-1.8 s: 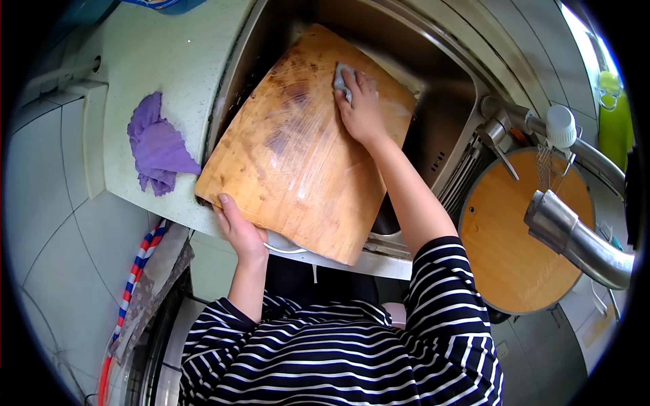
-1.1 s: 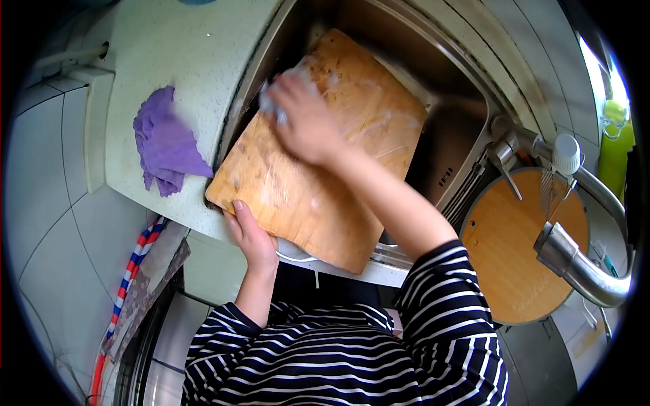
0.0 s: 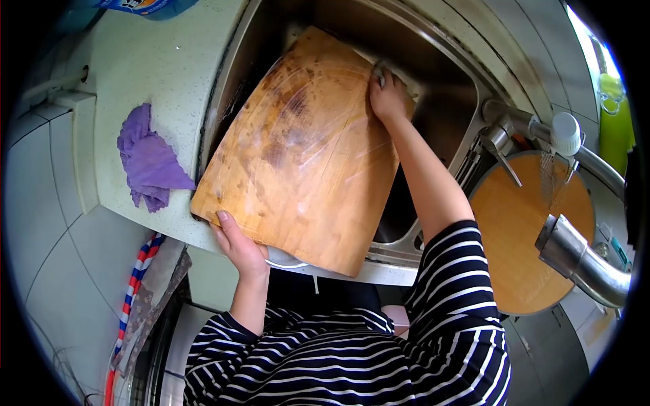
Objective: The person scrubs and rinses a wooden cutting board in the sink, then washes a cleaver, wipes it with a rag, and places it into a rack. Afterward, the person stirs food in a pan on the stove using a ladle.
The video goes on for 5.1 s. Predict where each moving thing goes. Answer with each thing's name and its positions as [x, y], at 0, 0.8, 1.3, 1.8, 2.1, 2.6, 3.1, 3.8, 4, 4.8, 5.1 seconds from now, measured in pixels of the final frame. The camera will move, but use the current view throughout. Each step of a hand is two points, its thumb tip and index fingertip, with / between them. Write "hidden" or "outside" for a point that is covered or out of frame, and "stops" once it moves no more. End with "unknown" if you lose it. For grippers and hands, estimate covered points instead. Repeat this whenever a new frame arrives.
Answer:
rectangular wooden cutting board: [304, 152] hidden hidden [309, 150] [309, 151] [307, 152] [301, 153] [299, 153] [299, 154] [312, 154] [317, 156]
gray-blue scouring cloth: [381, 75] [363, 104] [392, 89] [363, 202] [391, 104] [313, 177] [254, 199] [250, 105] [287, 41] [316, 225] [378, 180]
right hand: [367, 77]/[376, 65] [352, 119]/[361, 95] [388, 95]/[396, 81] [347, 224]/[356, 191] [383, 114]/[395, 97] [313, 206]/[303, 170] [270, 229]/[241, 201] [250, 132]/[240, 105] [280, 53]/[284, 39] [307, 256]/[305, 220] [364, 196]/[382, 173]

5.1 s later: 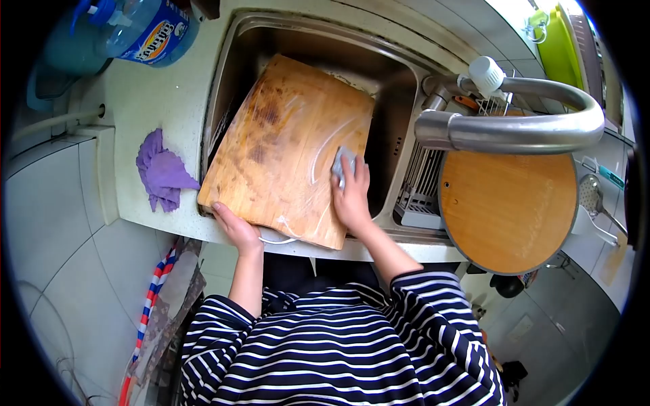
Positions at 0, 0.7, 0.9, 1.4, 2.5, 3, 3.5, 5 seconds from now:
rectangular wooden cutting board: [289, 152] [295, 150] [294, 149] [293, 153] [320, 153] [319, 180] [336, 198] [324, 212]
gray-blue scouring cloth: [343, 164] [326, 182] [286, 200] [260, 185] [377, 164] [367, 164] hidden hidden
left hand: [213, 205]/[216, 193] [210, 204]/[210, 192] [212, 201]/[220, 189] [215, 199]/[228, 183] [290, 211]/[291, 191] [244, 237]/[248, 211] [248, 267]/[255, 229] [261, 276]/[260, 226]
right hand: [334, 180]/[345, 158] [318, 208]/[326, 179] [287, 237]/[286, 206] [257, 225]/[255, 193] [399, 168]/[375, 161] [396, 163]/[381, 157] [460, 117]/[445, 117] [369, 84]/[362, 92]

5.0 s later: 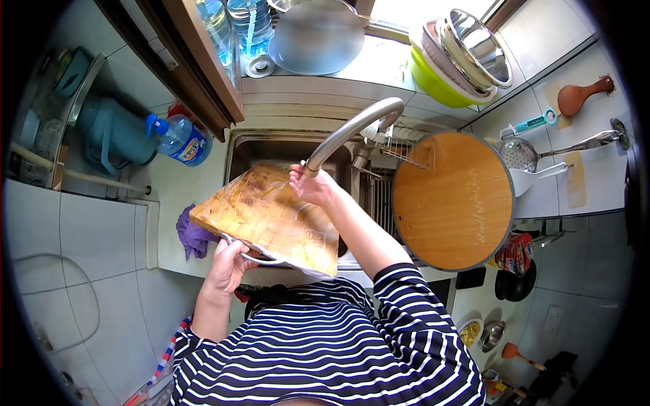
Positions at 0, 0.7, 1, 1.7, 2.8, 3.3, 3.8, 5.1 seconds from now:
rectangular wooden cutting board: [272, 217] [245, 223] [255, 216] [297, 203] [298, 198] [318, 192] [323, 176] [295, 230]
left hand: [244, 246]/[246, 228] [175, 258]/[183, 242] [183, 244]/[191, 231] [237, 192]/[238, 189] [283, 187]/[273, 178] [278, 189]/[269, 183] [302, 187]/[288, 172] [228, 210]/[234, 218]
right hand: [299, 162]/[295, 167] [321, 175]/[327, 173] [335, 180]/[339, 188] [352, 214]/[359, 200] [318, 243]/[329, 229] [344, 252]/[356, 235] [339, 238]/[351, 224] [352, 276]/[355, 259]

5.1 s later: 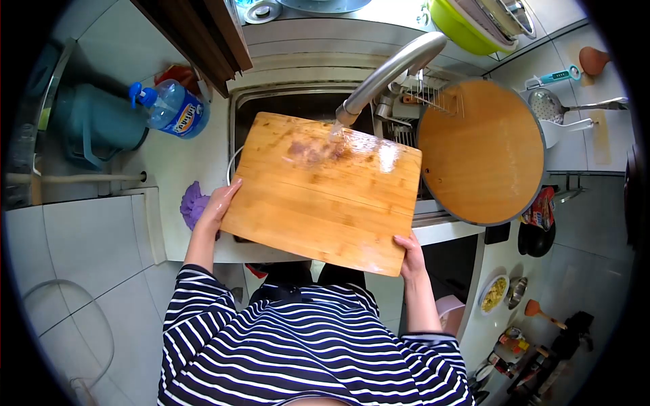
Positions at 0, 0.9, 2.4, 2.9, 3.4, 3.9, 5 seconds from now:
rectangular wooden cutting board: [323, 193] [259, 163] [343, 152] [352, 174] [347, 183] [318, 176] [338, 171]
left hand: [240, 180]/[246, 189] [192, 212]/[200, 225] [300, 151]/[284, 150] [305, 120]/[291, 115] [318, 98]/[319, 108] [371, 120]/[370, 104] [303, 144]/[289, 132]
right hand: [394, 239]/[393, 218] [347, 137]/[340, 147] [389, 197]/[397, 174] [398, 233]/[409, 210] [374, 246]/[387, 225] [341, 224]/[352, 206] [366, 225]/[379, 202]

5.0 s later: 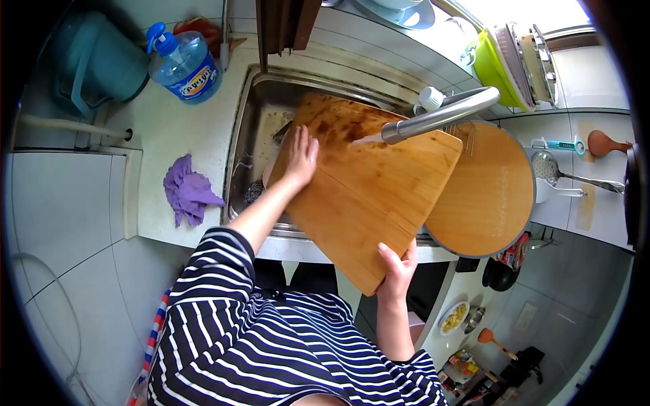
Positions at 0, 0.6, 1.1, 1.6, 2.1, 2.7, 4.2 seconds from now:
rectangular wooden cutting board: [364, 185] [383, 179] [345, 148] [301, 141] [275, 150] [293, 184] [277, 182]
left hand: [316, 142]/[302, 126] [290, 129]/[298, 136] [244, 128]/[248, 124] [212, 146]/[209, 138] [218, 174]/[223, 169] [245, 230]/[238, 201] [250, 237]/[247, 212]
right hand: [384, 245]/[395, 224] [407, 260]/[418, 236] [395, 199]/[406, 186] [362, 177]/[369, 165] [351, 153]/[353, 150] [293, 130]/[299, 107] [291, 155]/[299, 138]

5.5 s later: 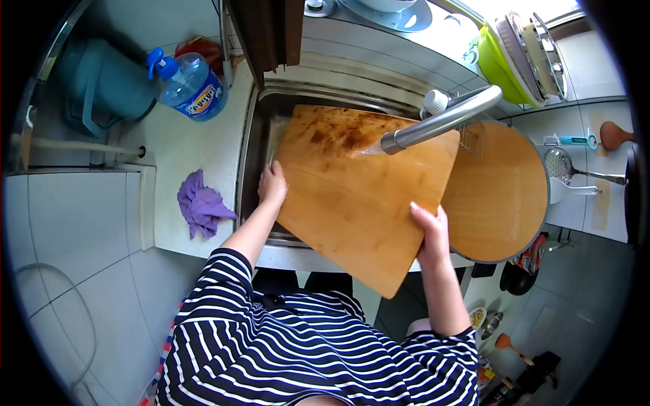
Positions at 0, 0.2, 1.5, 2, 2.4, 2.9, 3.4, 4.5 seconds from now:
rectangular wooden cutting board: [363, 188] [356, 192] [353, 197] [355, 197] [378, 201] [394, 184] [364, 150] [284, 169]
left hand: [275, 161]/[269, 165] [314, 163]/[296, 157] [377, 129]/[377, 132] [403, 165]/[413, 135] [338, 131]/[323, 118] [306, 141]/[298, 138] [262, 137]/[266, 138] [217, 195]/[222, 187]
right hand: [414, 205]/[412, 191] [401, 218]/[401, 203] [367, 234]/[373, 218] [376, 238]/[385, 220] [404, 259]/[413, 238] [420, 264]/[430, 238] [419, 209]/[433, 194] [367, 150]/[364, 156]

